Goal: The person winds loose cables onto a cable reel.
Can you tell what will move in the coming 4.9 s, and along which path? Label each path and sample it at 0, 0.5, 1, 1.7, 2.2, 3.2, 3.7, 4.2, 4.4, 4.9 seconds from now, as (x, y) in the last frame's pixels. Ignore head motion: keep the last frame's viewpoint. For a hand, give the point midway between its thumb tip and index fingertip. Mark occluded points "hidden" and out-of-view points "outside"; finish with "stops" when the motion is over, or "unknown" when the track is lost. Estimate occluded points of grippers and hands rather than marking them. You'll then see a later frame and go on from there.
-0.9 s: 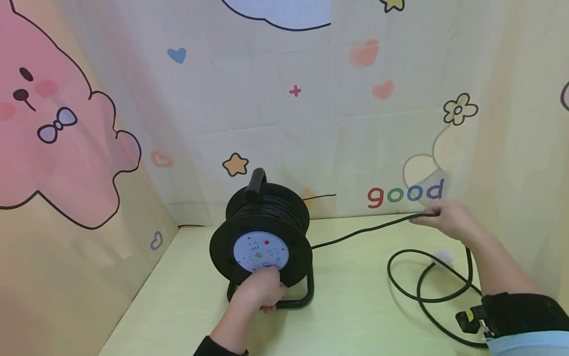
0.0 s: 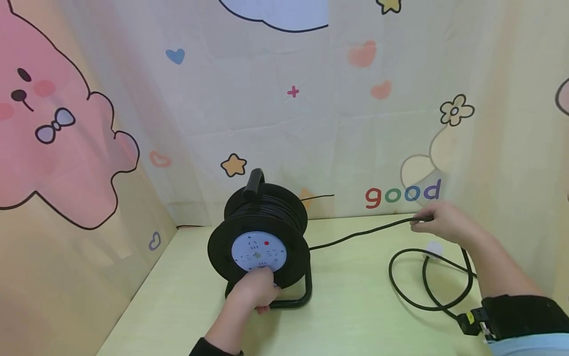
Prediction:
black power cable with white plug: (432, 253) (418, 251) (402, 250) (385, 251) (368, 252) (350, 260) (351, 263) (378, 255) (385, 251) (398, 240)
left hand: (281, 283) (266, 285) (249, 282) (233, 272) (224, 263) (227, 245) stops
right hand: (406, 223) (396, 226) (376, 230) (356, 233) (339, 233) (318, 239) (331, 242) (362, 230) (378, 225) (402, 215)

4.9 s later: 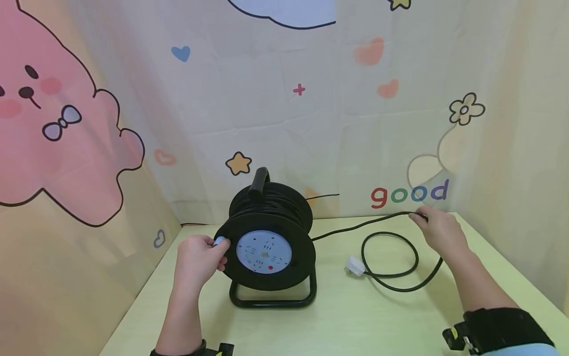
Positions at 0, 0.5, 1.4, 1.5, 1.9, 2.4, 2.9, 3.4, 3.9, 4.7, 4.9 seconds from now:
black power cable with white plug: (405, 241) (405, 242) (392, 245) (390, 245) (379, 246) (364, 254) (358, 272) (357, 273) (355, 264) (374, 256) (378, 254)
left hand: (233, 243) (233, 241) (246, 228) (249, 228) (260, 228) (279, 230) (304, 245) stops
right hand: (409, 216) (409, 219) (387, 225) (385, 226) (372, 225) (353, 229) (328, 238) (324, 240) (334, 234) unknown

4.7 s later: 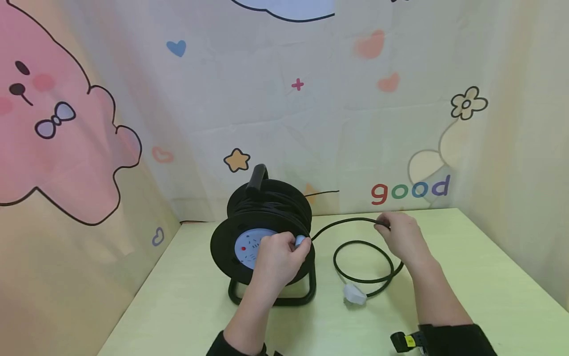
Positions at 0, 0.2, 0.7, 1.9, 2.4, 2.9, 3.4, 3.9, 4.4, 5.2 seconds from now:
black power cable with white plug: (374, 254) (378, 252) (390, 256) (413, 250) (409, 254) (403, 259) (387, 265) (361, 266) (340, 271) (333, 273)
left hand: (303, 244) (303, 244) (304, 245) (306, 249) (308, 259) (307, 271) (302, 276) (289, 284) (272, 287) (259, 286)

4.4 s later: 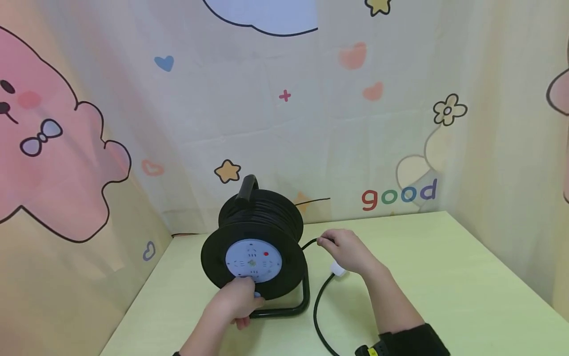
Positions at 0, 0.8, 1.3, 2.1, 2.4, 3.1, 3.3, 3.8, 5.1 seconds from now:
black power cable with white plug: (332, 277) (325, 279) (331, 275) (383, 266) (398, 256) (397, 256) (394, 257) (382, 260) (349, 271)
left hand: (265, 296) (251, 296) (250, 296) (247, 296) (243, 294) (236, 291) (232, 289) (223, 280) (220, 246)
right hand: (320, 240) (315, 246) (335, 244) (381, 231) (402, 227) (398, 227) (394, 227) (378, 230) (329, 240)

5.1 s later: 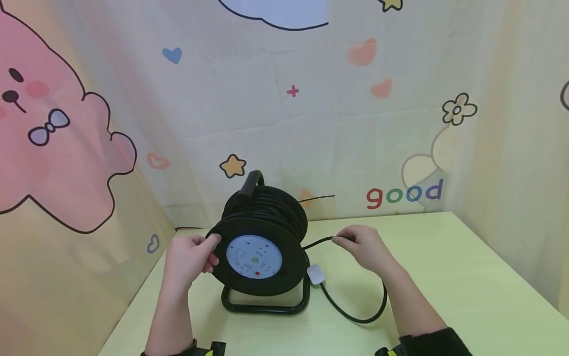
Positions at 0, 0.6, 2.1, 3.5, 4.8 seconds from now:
black power cable with white plug: (354, 269) (341, 277) (376, 251) (381, 239) (333, 253)
left hand: (226, 241) (243, 230) (244, 230) (262, 232) (302, 262)
right hand: (334, 237) (314, 242) (366, 225) (369, 226) (319, 244)

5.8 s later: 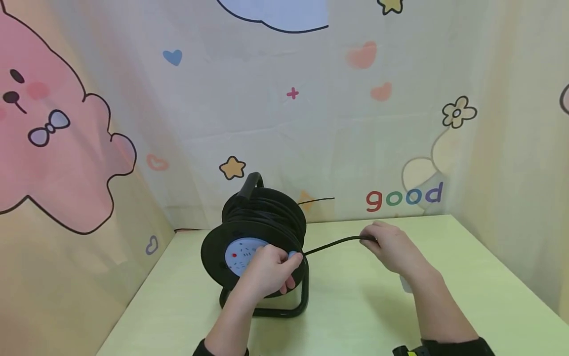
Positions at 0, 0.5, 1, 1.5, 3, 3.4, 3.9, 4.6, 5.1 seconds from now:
black power cable with white plug: (365, 240) (375, 239) (385, 237) (387, 242) (359, 256) (346, 262) (325, 266) (311, 272) (307, 281)
left hand: (299, 263) (299, 263) (299, 264) (300, 266) (292, 290) (281, 291) (256, 293) (235, 288) (231, 285)

